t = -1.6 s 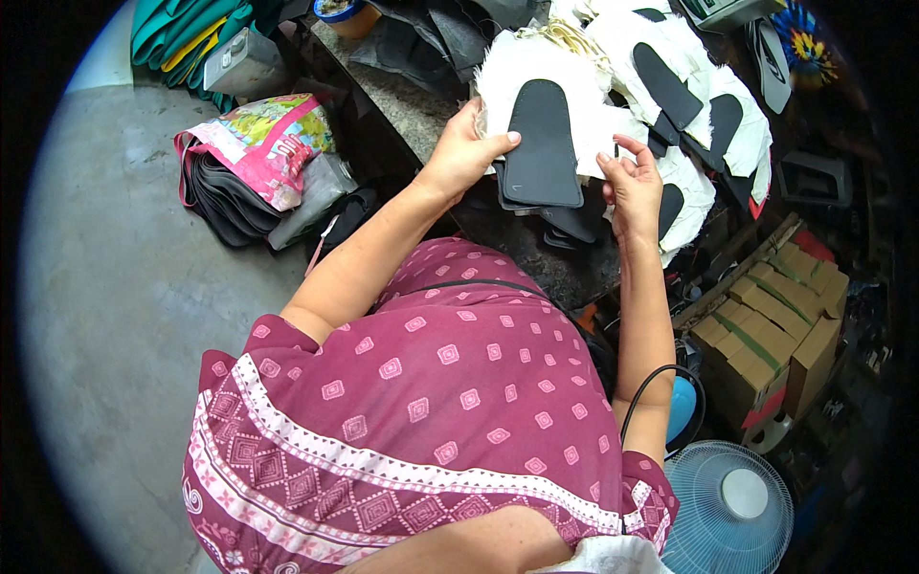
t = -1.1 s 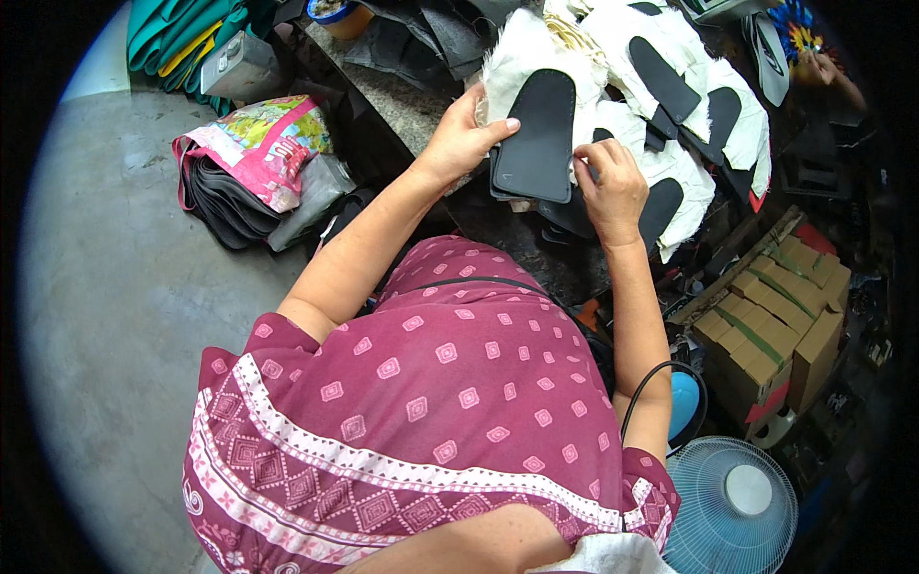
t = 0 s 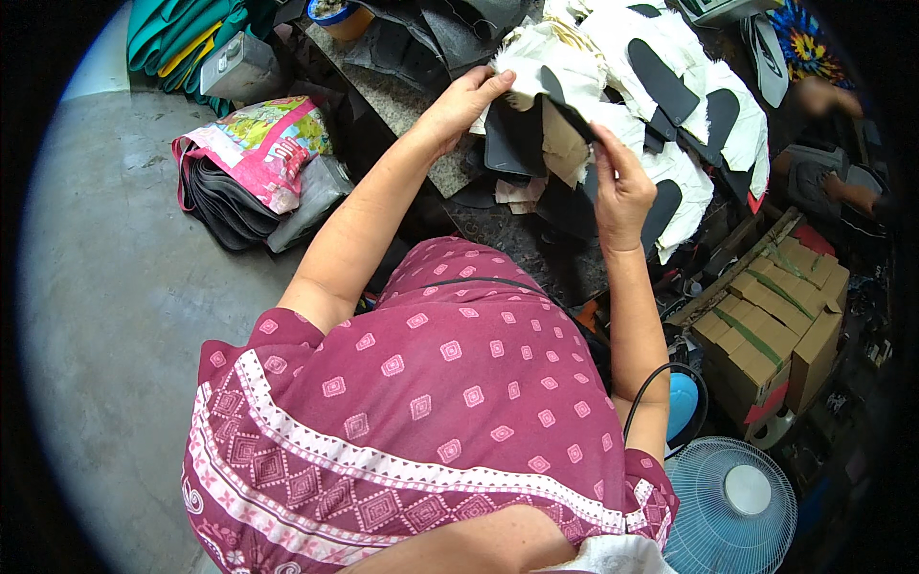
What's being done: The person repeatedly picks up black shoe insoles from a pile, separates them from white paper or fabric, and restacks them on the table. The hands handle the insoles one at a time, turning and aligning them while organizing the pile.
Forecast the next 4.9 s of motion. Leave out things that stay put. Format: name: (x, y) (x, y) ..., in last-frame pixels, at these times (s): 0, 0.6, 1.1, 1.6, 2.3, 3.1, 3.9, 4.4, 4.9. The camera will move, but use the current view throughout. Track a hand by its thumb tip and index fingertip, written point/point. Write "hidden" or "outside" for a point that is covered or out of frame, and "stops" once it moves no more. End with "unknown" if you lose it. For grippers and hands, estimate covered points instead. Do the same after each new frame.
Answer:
stack of black insoles on white fabric: (538, 118) (540, 105) (519, 121) (522, 129) (560, 130) (534, 129) stops
stack of black insoles on white fabric: (572, 205) (572, 205) (572, 205) (572, 205) (572, 205) (623, 186) (732, 205) (658, 195) (661, 194)
left hand: (514, 74)/(508, 74) (503, 72)/(515, 78) (478, 133)/(468, 125) (466, 141)/(450, 115) (508, 151)/(513, 122) (507, 147)/(508, 117) (545, 160)/(539, 126) (580, 177)/(579, 175) (564, 195)/(569, 185)
right hand: (585, 149)/(584, 128) (569, 161)/(559, 131) (512, 183)/(498, 148) (532, 187)/(527, 164) (636, 245)/(648, 191) (579, 194)/(618, 174) (688, 193)/(712, 178) (673, 206)/(697, 188) (611, 208)/(617, 182)

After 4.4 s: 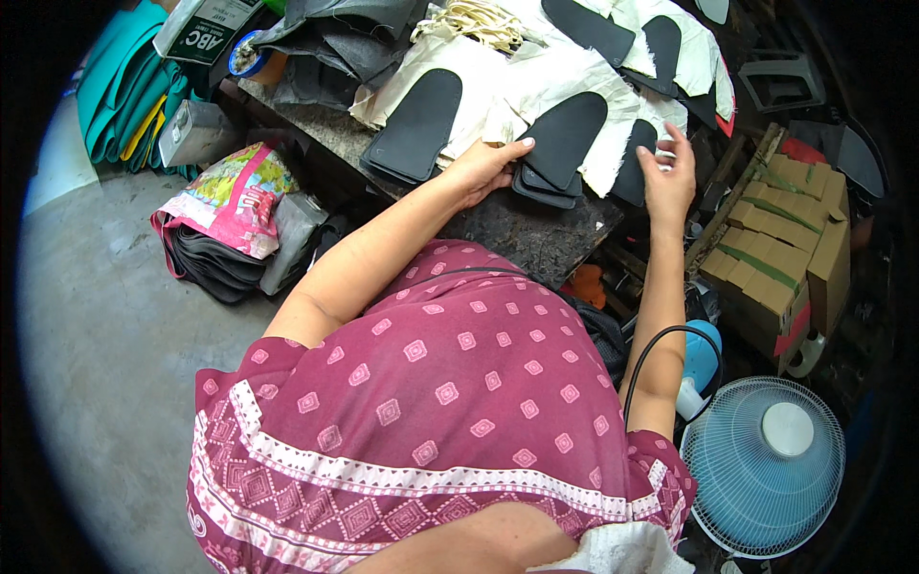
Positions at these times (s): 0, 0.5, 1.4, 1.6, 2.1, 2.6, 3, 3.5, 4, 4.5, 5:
stack of black insoles on white fabric: (564, 139) (560, 137) (560, 140) (552, 149) (555, 133) (553, 124) (548, 124) (549, 152) (556, 152) (554, 147) (568, 143)
left hand: (530, 146)/(531, 145) (520, 168)/(524, 158) (518, 162)/(525, 149) (519, 160)/(527, 149) (523, 161)/(530, 147) (524, 161)/(530, 145) (525, 162)/(530, 145) (520, 157)/(528, 143) (531, 162)/(531, 146) (529, 158)/(535, 146) (528, 176)/(535, 179)
right hand: (635, 149)/(655, 124) (569, 169)/(568, 140) (555, 192)/(563, 151) (590, 167)/(588, 146) (580, 176)/(569, 148) (591, 161)/(573, 132) (578, 174)/(572, 135) (625, 151)/(627, 126) (583, 172)/(587, 147) (614, 158)/(619, 139) (554, 202)/(553, 178)

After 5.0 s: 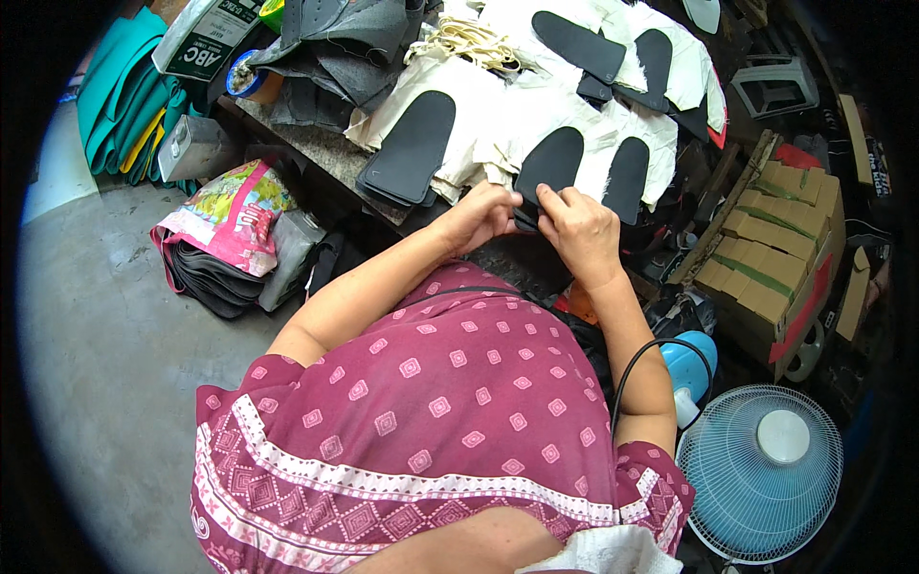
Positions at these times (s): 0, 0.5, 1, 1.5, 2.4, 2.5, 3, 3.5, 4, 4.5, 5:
stack of black insoles on white fabric: (550, 166) (529, 202) (528, 210) (500, 237) stops
black insole on white fabric: (577, 44) (577, 44) (577, 44) (577, 44) (656, 31) (556, 68) (525, 144) (520, 144) (491, 151) (495, 154) hidden
black insole on white fabric: hidden hidden hidden hidden (585, 54) (586, 53) (588, 49) (584, 53) (584, 53) (571, 50) (484, 142)
black insole on white fabric: (652, 66) (652, 66) (652, 66) (652, 66) (652, 66) (652, 66) (652, 66) (693, 49) (683, 53) (637, 57) (637, 57)
left hand: (519, 193)/(526, 196) (494, 217)/(498, 187) (515, 220)/(516, 196) (537, 234)/(546, 183) (550, 213)/(550, 162) (516, 149)/(541, 133) (492, 142)/(511, 140) (488, 141)/(506, 145) (464, 172)/(468, 162) (468, 173)/(471, 166) (455, 142)/(483, 145)
right hand: (544, 218)/(543, 195) (568, 200)/(573, 178) (537, 204)/(541, 189) (625, 169)/(624, 163) (662, 88)/(665, 78) (587, 124)/(588, 115) (595, 95)/(597, 61) (706, 82)/(708, 68) (701, 102)/(708, 83) (592, 93)/(592, 75) (526, 192)/(518, 176)

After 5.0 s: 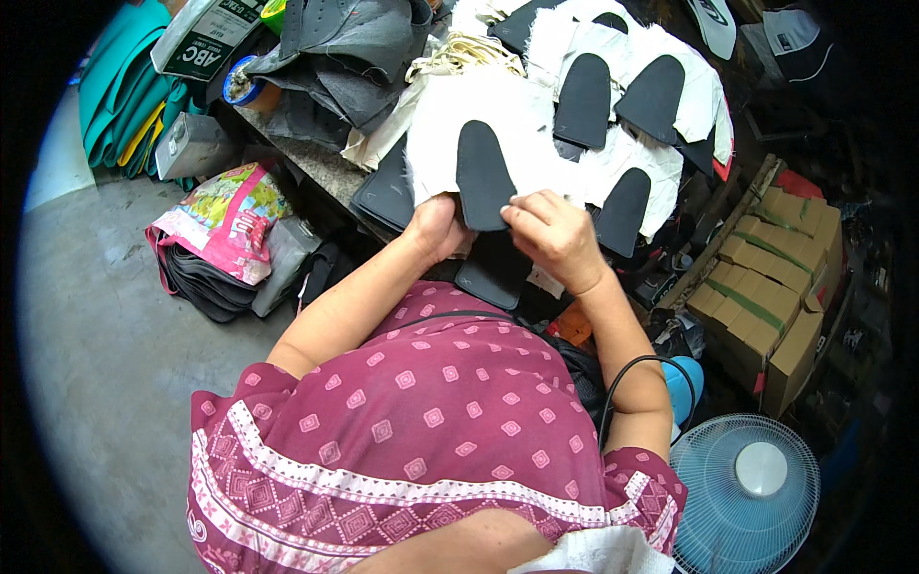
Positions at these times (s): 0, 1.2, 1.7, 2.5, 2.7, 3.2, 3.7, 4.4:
black insole on white fabric: (484, 172) (463, 203) (488, 183) (484, 204) hidden hidden hidden hidden
black insole on white fabric: (583, 99) (701, 71) (585, 110) (520, 167) (510, 177) (517, 173) (510, 209) (514, 196)
left hand: (455, 167)/(482, 171) (446, 207)/(452, 210) (463, 177)/(474, 176) (481, 181)/(484, 178) (463, 162)/(483, 166) (457, 161)/(497, 169) (483, 206)/(482, 186) (489, 194)/(490, 167)
right hand: (523, 224)/(516, 209) (725, 117)/(735, 104) (600, 183)/(599, 158) (520, 220)/(517, 188) (518, 234)/(507, 202) (528, 226)/(520, 196) (523, 217)/(526, 203) (557, 196)/(574, 166)

